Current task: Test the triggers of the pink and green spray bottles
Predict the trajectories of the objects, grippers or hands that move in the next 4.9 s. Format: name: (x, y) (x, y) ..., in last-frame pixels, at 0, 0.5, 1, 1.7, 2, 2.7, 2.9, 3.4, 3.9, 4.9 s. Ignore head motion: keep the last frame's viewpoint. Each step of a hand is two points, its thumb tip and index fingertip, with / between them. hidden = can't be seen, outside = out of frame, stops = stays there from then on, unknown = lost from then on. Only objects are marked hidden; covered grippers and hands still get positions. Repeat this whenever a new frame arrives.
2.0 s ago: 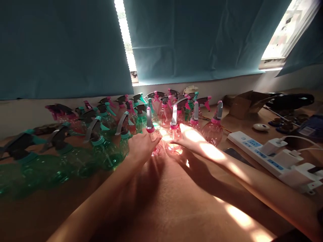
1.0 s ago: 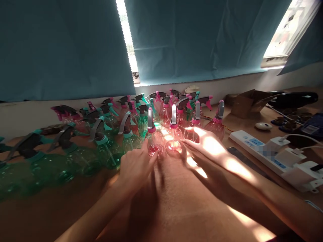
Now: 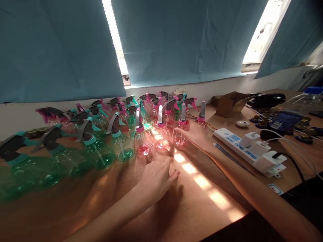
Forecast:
pink spray bottle with grey trigger head: (182, 129) (188, 145) (188, 169) (135, 189) (128, 185) (127, 182) (126, 183) (127, 182) (127, 181) (123, 179)
left hand: (176, 170)/(173, 165) (178, 153)/(178, 152) (188, 164)/(179, 143) (140, 170)/(143, 162) (133, 164)/(139, 153) (133, 164)/(136, 161) (134, 164)/(137, 159) (134, 164)/(136, 161) (137, 166)/(137, 162) (130, 162)/(132, 159)
right hand: (177, 128)/(181, 124) (182, 143)/(188, 140) (182, 170)/(185, 158) (139, 222)/(135, 172) (147, 171)/(144, 171) (147, 182)/(143, 173) (147, 183)/(144, 174) (148, 182)/(143, 173) (148, 183)/(144, 173) (149, 182)/(144, 170)

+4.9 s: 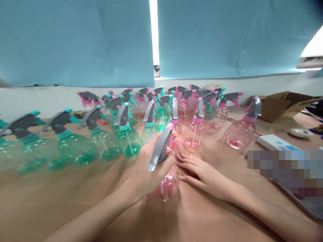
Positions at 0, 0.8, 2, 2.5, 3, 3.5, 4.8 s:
left hand: (169, 153)/(172, 149) (171, 154)/(169, 152) (171, 154)/(169, 156) (173, 153)/(171, 153) (171, 155)/(168, 154) (171, 155)/(167, 155) unknown

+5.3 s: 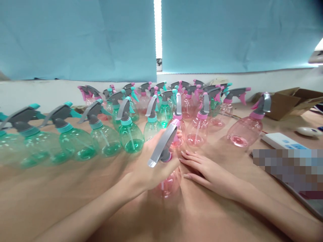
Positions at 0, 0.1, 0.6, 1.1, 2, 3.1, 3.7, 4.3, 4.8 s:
left hand: (171, 158)/(171, 151) (170, 157)/(168, 152) (171, 156)/(174, 148) (172, 156)/(181, 136) (172, 156)/(179, 140) (172, 156)/(176, 146) (174, 154)/(172, 150) (172, 154)/(175, 147) (174, 154)/(181, 133)

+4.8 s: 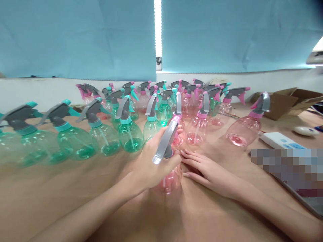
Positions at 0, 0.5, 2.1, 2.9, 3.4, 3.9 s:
pink spray bottle with grey trigger head: (168, 163) (168, 163) (166, 166) (172, 165) (232, 160) (247, 148)
left hand: (174, 153)/(181, 131) (176, 151)/(181, 134) (172, 155)/(171, 152) (181, 146)/(180, 137) (243, 146)/(236, 131) (243, 150)/(228, 129)
right hand: (184, 175)/(177, 159) (184, 175)/(177, 159) (184, 174)/(178, 159) (187, 188)/(179, 158) (219, 181)/(219, 152) (240, 161)/(244, 147)

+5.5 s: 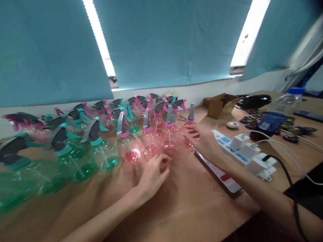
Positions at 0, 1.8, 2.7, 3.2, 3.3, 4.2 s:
pink spray bottle with grey trigger head: (189, 128) hidden (100, 207) (100, 205) stops
left hand: (166, 167)/(170, 164) (139, 177)/(140, 166) (107, 185)/(110, 167) (110, 185)/(116, 167) (109, 186)/(115, 174) (109, 185)/(110, 179)

